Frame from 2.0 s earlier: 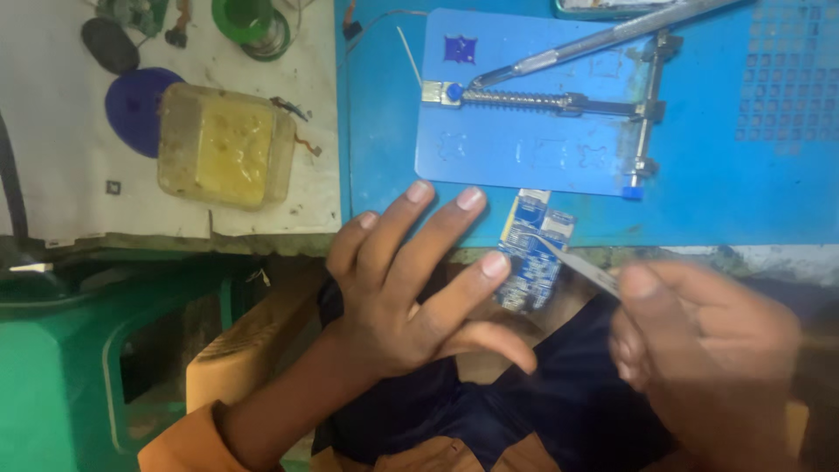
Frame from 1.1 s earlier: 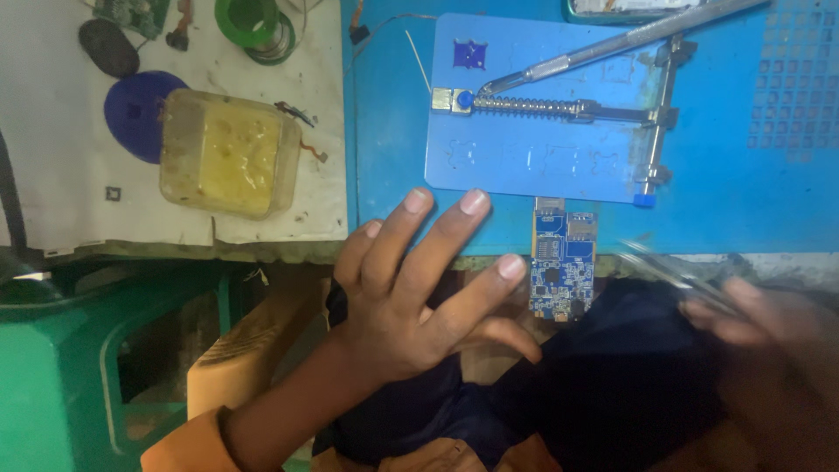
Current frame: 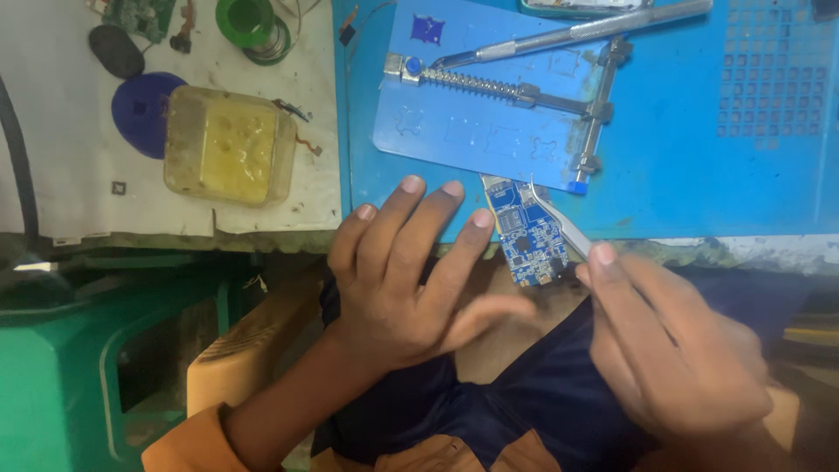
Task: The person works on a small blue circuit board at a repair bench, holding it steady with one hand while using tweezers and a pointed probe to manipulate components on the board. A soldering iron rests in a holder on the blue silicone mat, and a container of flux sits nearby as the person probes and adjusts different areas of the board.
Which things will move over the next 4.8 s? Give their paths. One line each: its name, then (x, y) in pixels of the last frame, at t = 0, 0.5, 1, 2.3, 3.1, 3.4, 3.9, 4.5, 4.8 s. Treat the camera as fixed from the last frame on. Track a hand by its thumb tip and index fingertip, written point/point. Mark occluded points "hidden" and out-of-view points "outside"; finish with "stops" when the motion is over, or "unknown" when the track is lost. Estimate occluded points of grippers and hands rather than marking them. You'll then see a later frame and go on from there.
small blue circuit board: (524, 233) (507, 237) (477, 206) (491, 209) (516, 202) stops
curved metal tweezers: (574, 236) (567, 251) (604, 272) (576, 274) (597, 275) (624, 281) (629, 265) (591, 276) (577, 279)
left hand: (521, 296)/(478, 213) (499, 294)/(460, 234) (481, 277)/(451, 249) (478, 335)/(455, 320) (459, 343)/(458, 329) (460, 346)/(465, 331) (477, 335)/(471, 314) stops
right hand: (603, 278)/(607, 248) (581, 305)/(597, 275) (654, 319)/(662, 280) (645, 281)/(647, 262) (651, 313)/(645, 291) (693, 311)/(682, 289) (664, 271)/(660, 252) (626, 289)/(634, 267) (620, 289)/(630, 267)

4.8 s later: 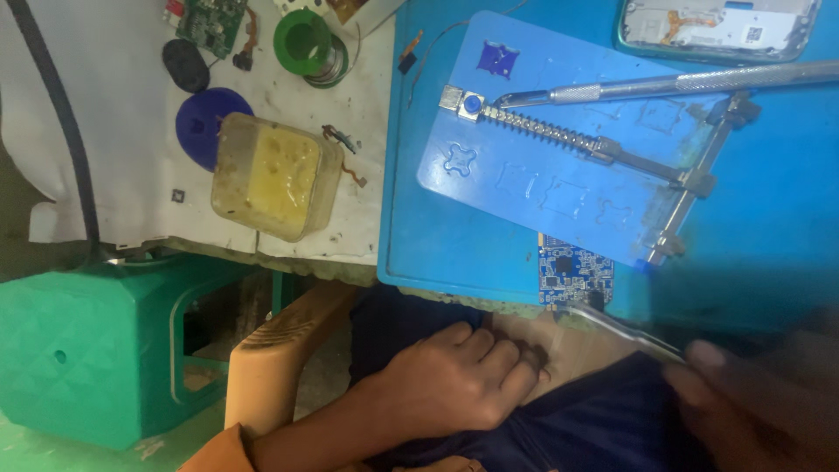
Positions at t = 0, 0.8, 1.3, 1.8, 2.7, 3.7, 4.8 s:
curved metal tweezers: (637, 337) (642, 321) (641, 320) (636, 330) (647, 306) (623, 284) (617, 305)
right hand: (687, 360)/(705, 338) (675, 357)/(697, 343) (676, 356)/(691, 339) (684, 348)/(692, 326) (692, 333)/(680, 305) (673, 319)/(641, 272) (656, 366)/(638, 316)

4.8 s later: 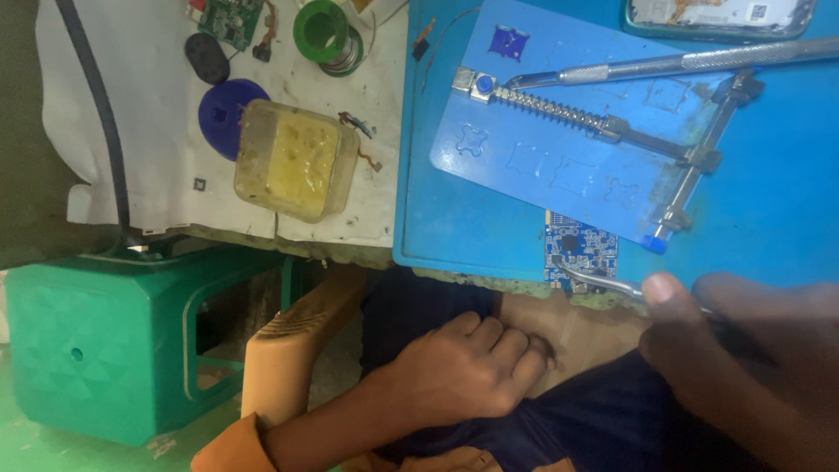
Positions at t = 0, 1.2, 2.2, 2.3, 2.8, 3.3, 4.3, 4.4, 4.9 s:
curved metal tweezers: (624, 288) (629, 286) (636, 263) (637, 262) (639, 261) (636, 268) (702, 278) (717, 267) (685, 285)
left hand: (514, 365)/(522, 346) (518, 362)/(514, 355) (516, 362)/(515, 353) (515, 361)/(514, 352) (518, 360)/(514, 352) (517, 361)/(522, 345) (507, 361)/(506, 354) (508, 362)/(507, 355) (510, 361)/(514, 351)
right hand: (663, 347)/(645, 297) (663, 339)/(650, 275) (658, 332)/(647, 269) (658, 333)/(646, 268) (665, 330)/(656, 270) (676, 329)/(666, 268) (684, 338)/(677, 280) (685, 337)/(678, 279) (689, 341)/(684, 283)

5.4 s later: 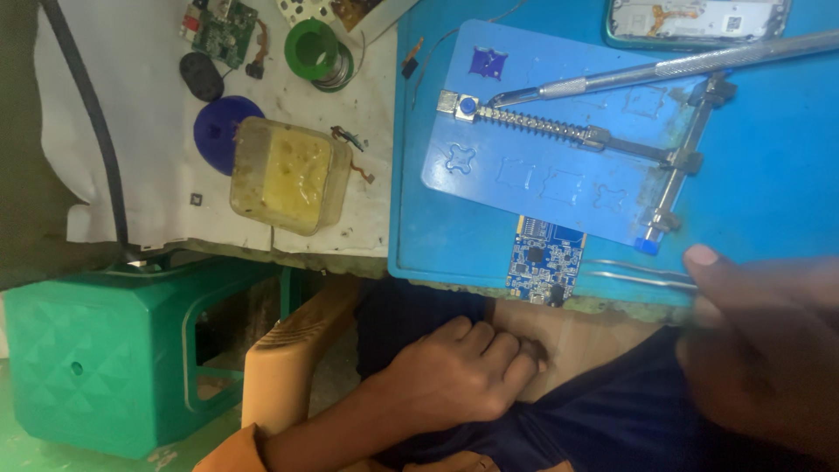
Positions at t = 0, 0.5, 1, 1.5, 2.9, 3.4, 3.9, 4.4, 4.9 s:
curved metal tweezers: (662, 278) (651, 275) (650, 271) (647, 270) (630, 323) (633, 306) (626, 306) (645, 305) (636, 327)
right hand: (680, 334)/(670, 276) (679, 333)/(670, 279) (679, 336)/(668, 282) (679, 337)/(666, 286) (697, 340)/(655, 299) (680, 319)/(633, 280) (661, 321)/(649, 302) (677, 298)/(690, 296) (662, 343)/(659, 298)

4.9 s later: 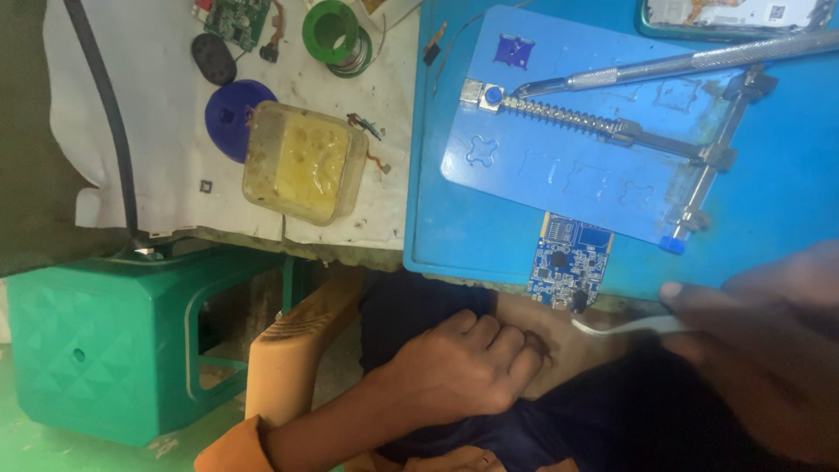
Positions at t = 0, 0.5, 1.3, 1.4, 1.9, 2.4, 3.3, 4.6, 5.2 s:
curved metal tweezers: (649, 324) (663, 275) (648, 299) (654, 302) (651, 297) (655, 286) (645, 276) (648, 286) (664, 277)
right hand: (675, 340)/(674, 295) (716, 312)/(712, 272) (678, 330)/(693, 287) (676, 332)/(691, 296) (694, 335)/(685, 298) (678, 352)/(665, 317) (713, 267)/(668, 302) (693, 335)/(703, 291) (716, 314)/(718, 281)

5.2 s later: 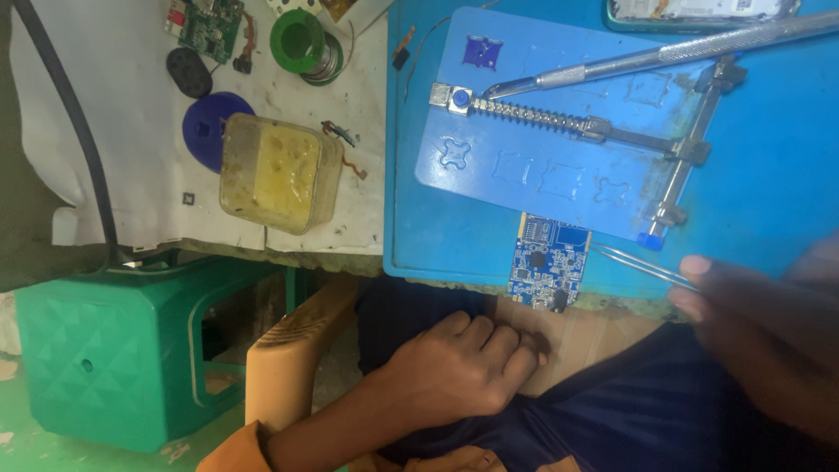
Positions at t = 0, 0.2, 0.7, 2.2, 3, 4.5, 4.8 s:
right hand: (712, 307)/(712, 274) (712, 290)/(685, 279) (706, 327)/(696, 291) (700, 303)/(707, 262) (711, 320)/(712, 274) (718, 302)/(713, 285) (713, 279)/(711, 288)

